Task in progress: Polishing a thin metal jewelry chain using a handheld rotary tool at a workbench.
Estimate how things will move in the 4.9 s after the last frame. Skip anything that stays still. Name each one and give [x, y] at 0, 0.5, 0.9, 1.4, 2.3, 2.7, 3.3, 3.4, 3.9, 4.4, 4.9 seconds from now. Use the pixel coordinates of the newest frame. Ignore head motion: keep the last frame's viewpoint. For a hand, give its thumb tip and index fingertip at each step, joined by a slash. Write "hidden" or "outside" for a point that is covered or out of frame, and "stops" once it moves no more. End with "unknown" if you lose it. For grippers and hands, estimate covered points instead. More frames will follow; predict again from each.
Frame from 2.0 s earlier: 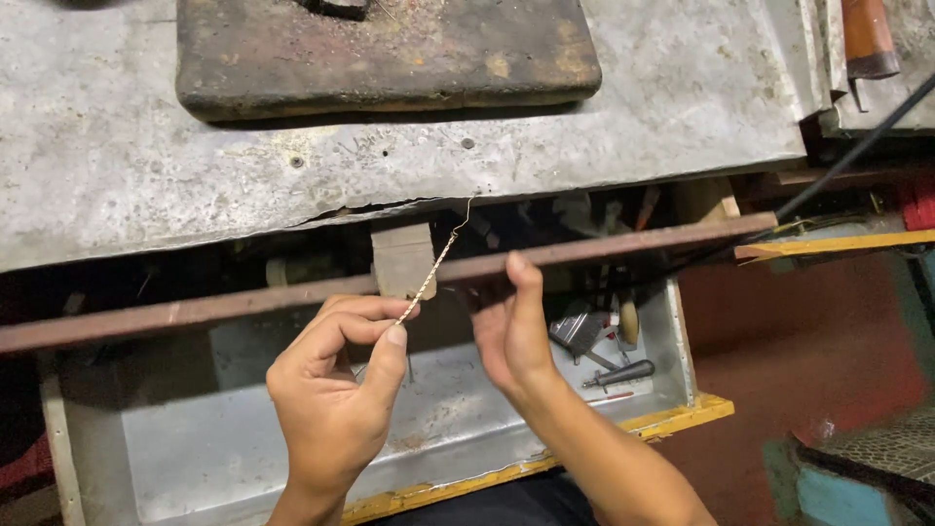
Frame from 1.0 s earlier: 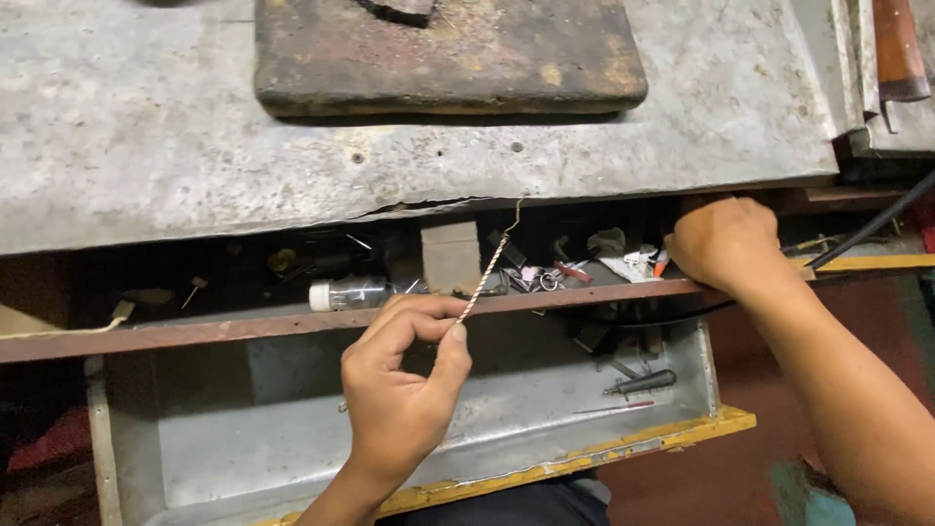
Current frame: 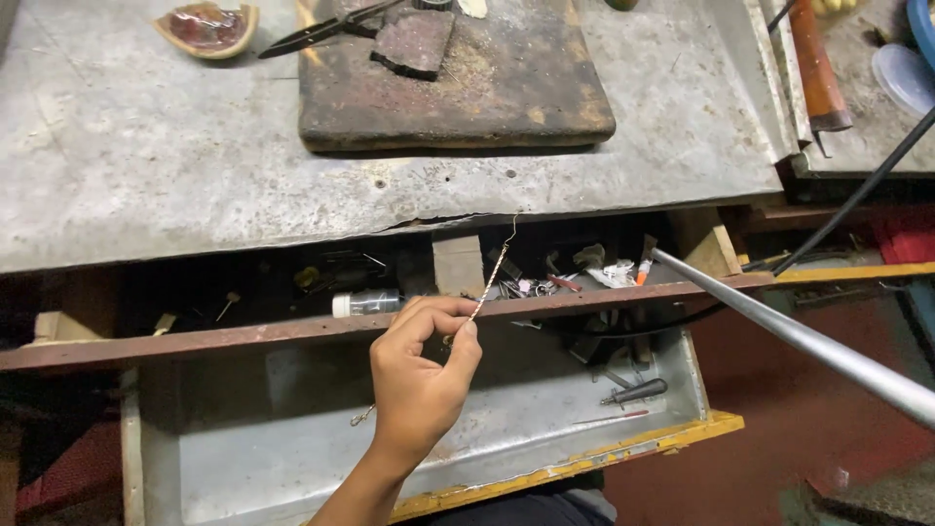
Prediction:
thin gold chain: [484, 295] [488, 309] [477, 309] [473, 305] [462, 296] [452, 295] [448, 293] [447, 291] [446, 291] stops
tapered steel ring mandrel: [604, 303] [500, 356] [234, 493] outside hidden hidden hidden hidden hidden hidden hidden
silver rotary tool handpiece: hidden hidden hidden hidden [510, 326] [531, 325] [587, 370] [595, 374] [559, 340] [529, 344] [527, 343]
left hand: [468, 325]/[466, 350] [480, 341]/[477, 337] [460, 340]/[461, 353] [458, 335]/[458, 355] [446, 323]/[447, 343] [438, 316]/[436, 334] [434, 313]/[435, 325] stops

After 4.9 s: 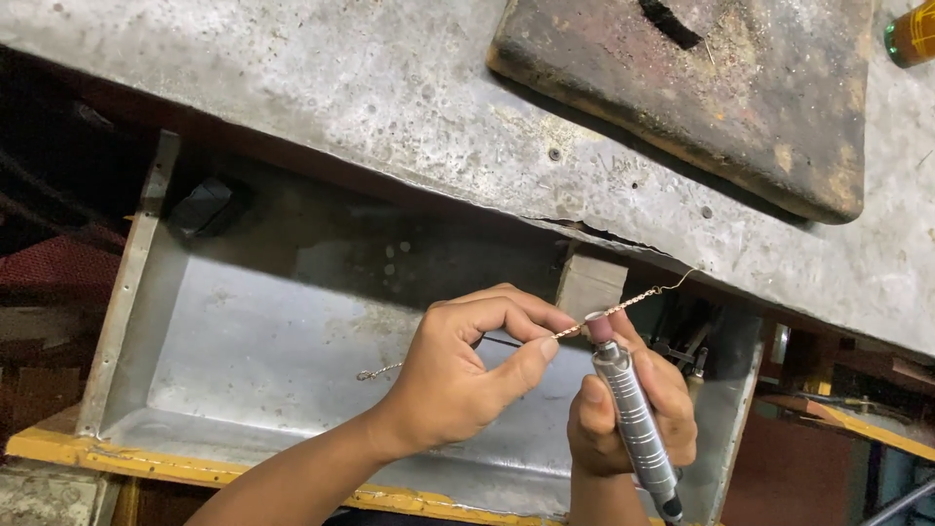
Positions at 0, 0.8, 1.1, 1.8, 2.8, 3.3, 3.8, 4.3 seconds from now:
silver rotary tool handpiece: [636, 421] [623, 420] [621, 421] [637, 422] [623, 420] [600, 427] [617, 419] [625, 419]
right hand: [600, 383]/[637, 362] [586, 391]/[622, 367] [582, 390]/[622, 367] [608, 388]/[642, 367] [590, 387]/[628, 367] [576, 393]/[612, 376] [585, 390]/[623, 369] [591, 384]/[628, 366]

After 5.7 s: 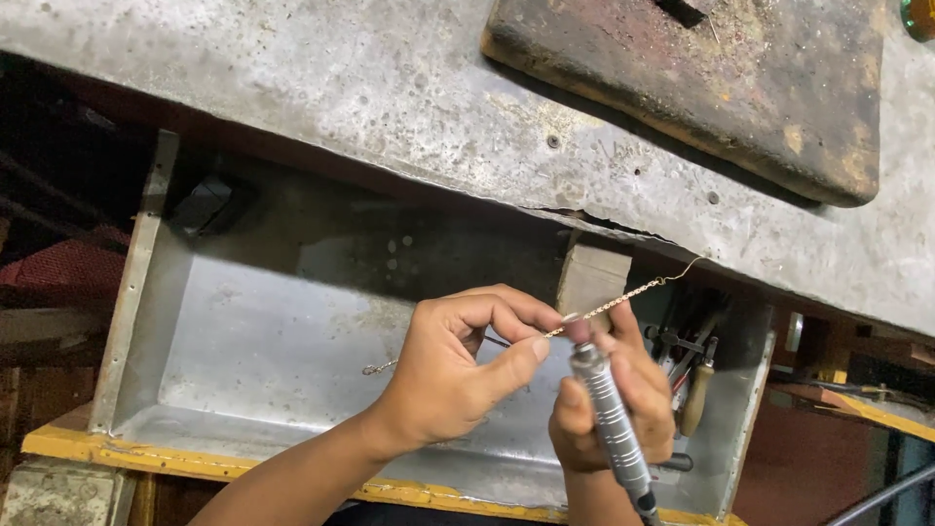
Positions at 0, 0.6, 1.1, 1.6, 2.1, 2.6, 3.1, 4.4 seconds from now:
silver rotary tool handpiece: [609, 418] [639, 420] [629, 418] [631, 419] [626, 414] [605, 419] [612, 416] [590, 429]
left hand: [547, 341]/[540, 358] [546, 346]/[547, 351] [540, 345]/[549, 347] [542, 349]/[548, 350] [546, 343]/[538, 373] [542, 339]/[534, 367] [542, 339]/[530, 367] [532, 352]/[526, 379]
right hand: [579, 387]/[616, 366] [606, 389]/[641, 365] [595, 389]/[630, 363] [597, 395]/[634, 364] [591, 385]/[631, 362] [571, 392]/[611, 367] [573, 390]/[614, 367] [555, 405]/[591, 377]

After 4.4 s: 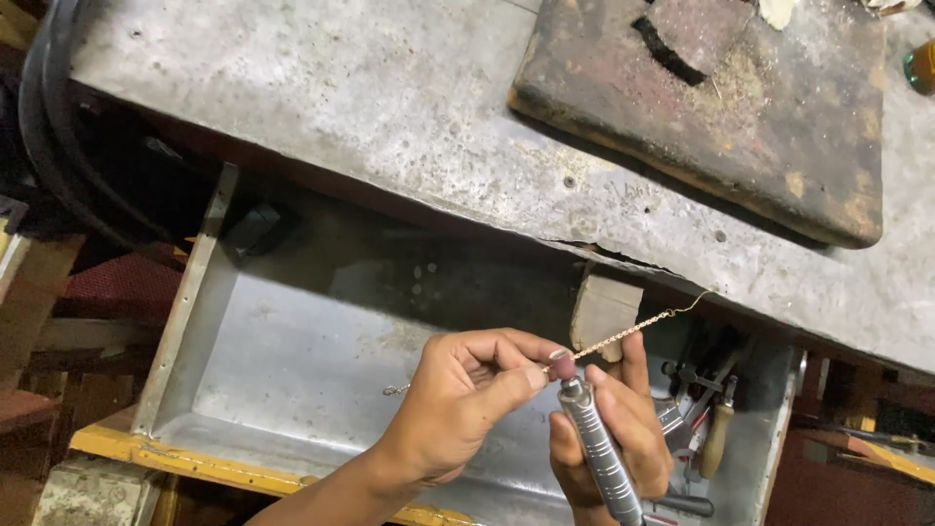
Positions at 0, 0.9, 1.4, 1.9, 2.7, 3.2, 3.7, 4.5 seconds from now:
thin gold chain: [579, 355] [574, 358] [570, 358] [571, 354] [565, 361] [564, 364] [571, 358] [558, 366]
silver rotary tool handpiece: [600, 449] [627, 442] [617, 443] [611, 445] [610, 443] [609, 446] [599, 453] [609, 448]
left hand: [545, 370]/[539, 395] [546, 372]/[537, 396] [546, 372]/[535, 397] [545, 371]/[534, 397] [538, 377]/[528, 399] [537, 377]/[529, 401] [536, 377]/[528, 401] [528, 381]/[520, 403]
right hand: [567, 424]/[602, 398] [594, 412]/[631, 392] [583, 415]/[620, 392] [575, 418]/[614, 395] [574, 415]/[611, 395] [575, 420]/[612, 396] [561, 425]/[599, 400] [573, 420]/[611, 398]

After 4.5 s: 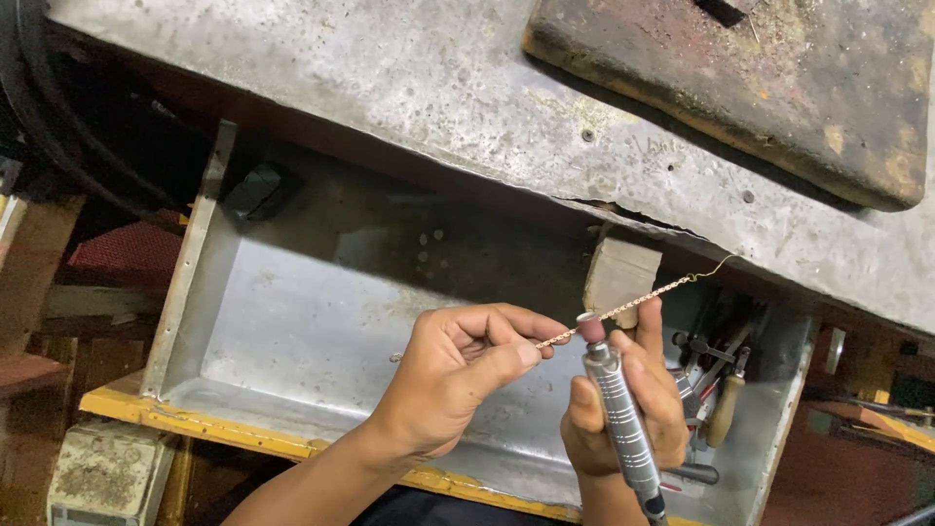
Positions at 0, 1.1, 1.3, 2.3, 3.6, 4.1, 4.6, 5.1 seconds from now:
thin gold chain: [570, 335] [577, 326] [572, 329] [570, 328] [548, 337] [567, 330] [548, 337] [553, 335]
silver rotary tool handpiece: [621, 418] [603, 422] [594, 425] [592, 428] [598, 420] [589, 431] [621, 430] [578, 432]
left hand: [539, 350]/[529, 372] [533, 348]/[520, 372] [532, 350]/[522, 372] [530, 350]/[520, 374] [515, 352]/[505, 376] [516, 354]/[506, 379] [507, 354]/[498, 381] [508, 355]/[498, 382]
right hand: [584, 390]/[624, 368] [565, 395]/[599, 370] [559, 401]/[593, 375] [556, 404]/[587, 376] [560, 392]/[598, 369] [554, 399]/[590, 376] [589, 400]/[633, 381] [543, 399]/[580, 381]

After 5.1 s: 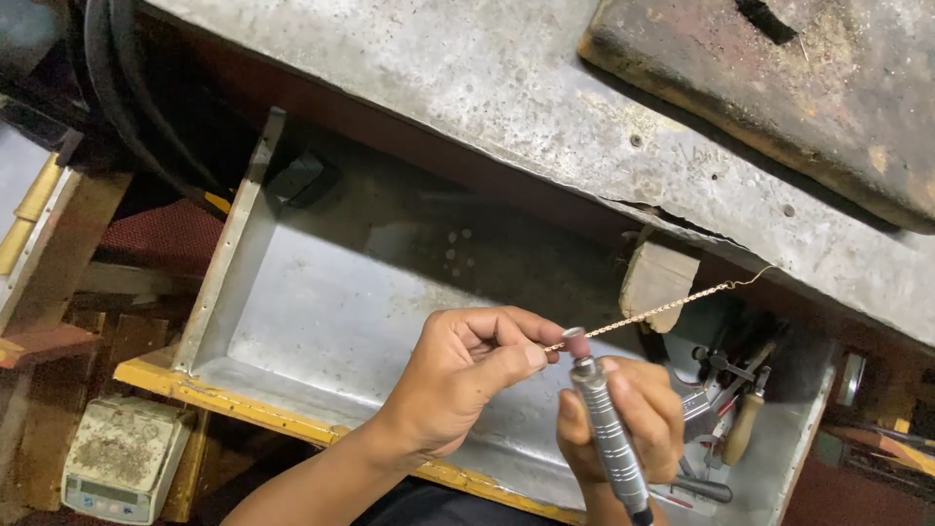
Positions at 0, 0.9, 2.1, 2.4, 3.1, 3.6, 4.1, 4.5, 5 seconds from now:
thin gold chain: [593, 335] [588, 338] [581, 340] [575, 338] [566, 343] [563, 343] [567, 342] [578, 337] [578, 337]
silver rotary tool handpiece: [609, 434] [603, 435] [646, 421] [590, 431] [615, 427] [610, 429] [647, 419] [596, 434] [606, 429]
right hand: [574, 400]/[613, 384] [565, 402]/[606, 386] [611, 387]/[650, 369] [558, 400]/[597, 383] [576, 393]/[612, 378] [574, 396]/[611, 380] [616, 384]/[657, 372] [563, 399]/[601, 387] [574, 396]/[614, 381]

